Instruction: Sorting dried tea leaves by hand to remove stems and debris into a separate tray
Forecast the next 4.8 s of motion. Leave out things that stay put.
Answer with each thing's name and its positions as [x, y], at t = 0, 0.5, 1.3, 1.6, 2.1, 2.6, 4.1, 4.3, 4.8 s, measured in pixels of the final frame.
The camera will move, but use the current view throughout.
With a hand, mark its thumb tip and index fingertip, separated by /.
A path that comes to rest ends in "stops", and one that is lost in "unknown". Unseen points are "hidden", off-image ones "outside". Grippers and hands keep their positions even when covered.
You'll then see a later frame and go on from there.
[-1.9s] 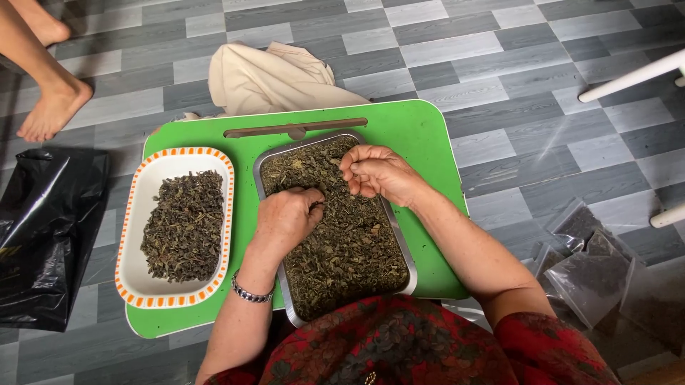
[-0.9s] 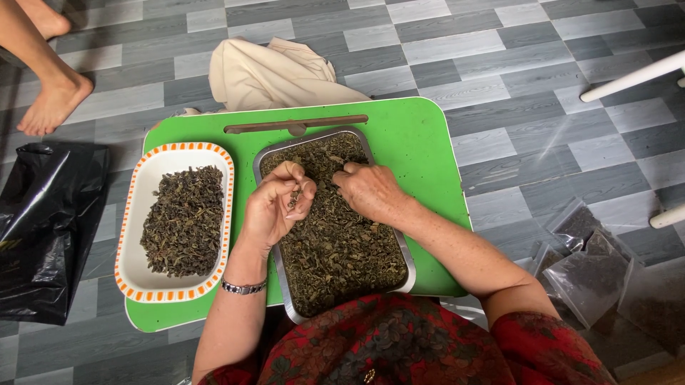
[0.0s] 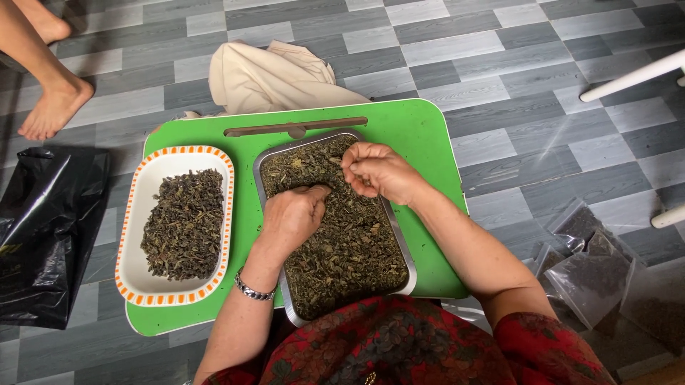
left hand: [318, 200]/[328, 200] [325, 197]/[329, 192] [330, 205]/[332, 197] [332, 205]/[335, 194] [336, 205]/[336, 198] [322, 203]/[327, 199] [311, 173]/[322, 171] [236, 163]/[251, 152] [125, 202]/[126, 175]
right hand: [352, 166]/[345, 165] [344, 193]/[339, 189] [342, 194]/[341, 195] [345, 176]/[343, 176] [351, 166]/[345, 164] [365, 199]/[348, 189] [342, 138]/[330, 146] [298, 123]/[283, 135] [147, 145]/[138, 160]

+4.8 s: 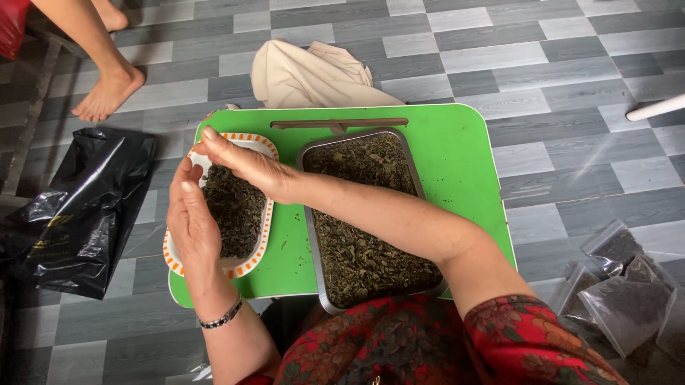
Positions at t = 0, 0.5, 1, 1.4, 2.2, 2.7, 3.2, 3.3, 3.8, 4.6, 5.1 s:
white dish with orange-striped rim: [225, 205] [220, 206] [229, 221] [234, 223] stops
metal tray of dried tea leaves: [370, 218] [366, 220] [370, 232] [371, 227] stops
left hand: [184, 183]/[184, 159] [165, 222]/[159, 208] [178, 254]/[172, 233] [181, 246]/[157, 234] [351, 193]/[355, 176] [335, 171]/[343, 159] [345, 185]/[361, 173] [339, 186]/[359, 173] [336, 188]/[340, 182] [343, 207]/[346, 204] [353, 217]/[357, 205]
right hand: [210, 131]/[194, 146] [339, 130]/[359, 144] [350, 146]/[358, 155] [390, 156]/[372, 151] [379, 177]/[362, 177] [392, 160]/[378, 158] [387, 178]/[369, 182] [391, 174]/[375, 177] [381, 202]/[376, 205] [376, 184]/[371, 191] [379, 232]/[380, 228]

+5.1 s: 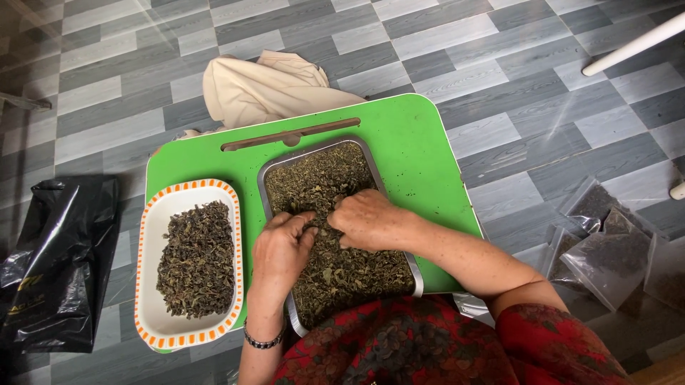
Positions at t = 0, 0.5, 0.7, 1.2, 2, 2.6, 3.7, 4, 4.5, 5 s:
left hand: [314, 232]/[316, 219] [319, 239]/[323, 231] [334, 244]/[330, 231] [329, 245]/[331, 240] [299, 229]/[316, 216] [271, 210]/[300, 197] [261, 214]/[281, 207] [263, 214]/[280, 208] [295, 181]/[293, 181] [305, 191]/[303, 186]
right hand: [343, 241]/[344, 236] [333, 215]/[329, 215] [338, 209]/[332, 206] [330, 195]/[322, 202] [336, 178]/[322, 179] [325, 194]/[321, 196] [329, 240]/[316, 233] [328, 237]/[315, 234] [332, 183]/[333, 188] [336, 152]/[332, 163]

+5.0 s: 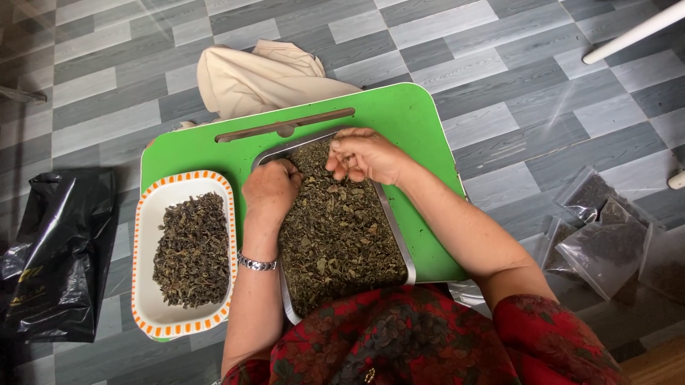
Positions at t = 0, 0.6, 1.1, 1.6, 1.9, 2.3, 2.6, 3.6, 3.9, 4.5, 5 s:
left hand: [303, 182]/[300, 177] [268, 157]/[270, 154] [277, 169]/[274, 158] [277, 167]/[275, 157] [276, 166]/[274, 157] [275, 164]/[274, 154] [277, 164]/[276, 153] [278, 164]/[279, 155] [276, 162]/[280, 154] [275, 160]/[281, 155] [270, 157]/[276, 153]
right hand: [332, 142]/[329, 153] [324, 181]/[313, 176] [320, 182]/[309, 174] [323, 173]/[317, 174] [328, 165]/[310, 171] [321, 166]/[320, 169] [315, 190]/[312, 191] [323, 150]/[320, 159] [325, 135]/[315, 160] [317, 178]/[317, 178] [311, 215]/[304, 211]

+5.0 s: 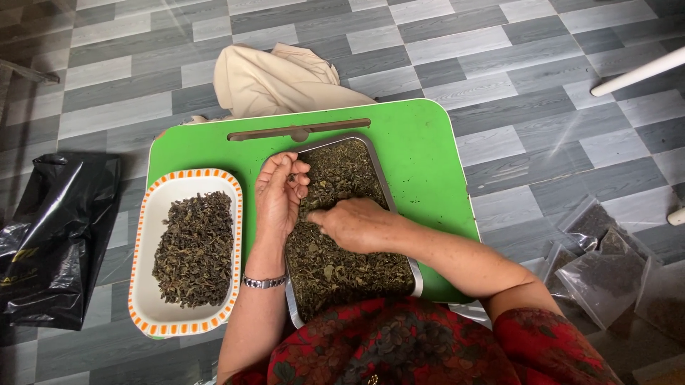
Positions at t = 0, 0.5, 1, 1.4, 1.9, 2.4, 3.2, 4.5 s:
left hand: [286, 158]/[293, 155] [285, 162]/[292, 161] [293, 161]/[295, 157] [295, 162]/[296, 157] [320, 181]/[321, 177] [331, 200]/[332, 191] [317, 190]/[320, 184] [311, 192]/[310, 187]
right hand: [323, 220]/[314, 215] [339, 182]/[329, 183] [331, 199]/[324, 205] [333, 208]/[321, 208] [343, 162]/[338, 166] [342, 168]/[345, 177] [346, 195]/[340, 199] [348, 194]/[352, 204]

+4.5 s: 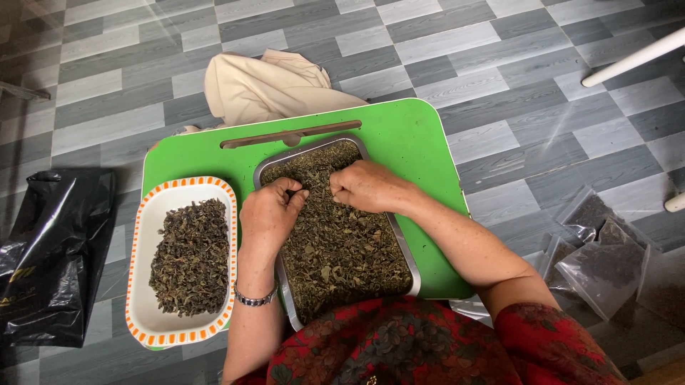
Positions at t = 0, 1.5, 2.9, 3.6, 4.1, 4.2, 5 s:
left hand: [303, 196]/[302, 191] [324, 210]/[327, 209] [319, 206]/[320, 199] [319, 207]/[321, 198] [319, 204]/[319, 196] stops
right hand: [339, 196]/[344, 206] [331, 193]/[334, 199] [342, 201]/[331, 194] [341, 200]/[334, 199] [331, 168]/[328, 174] [332, 165]/[326, 172] [332, 167]/[329, 165]

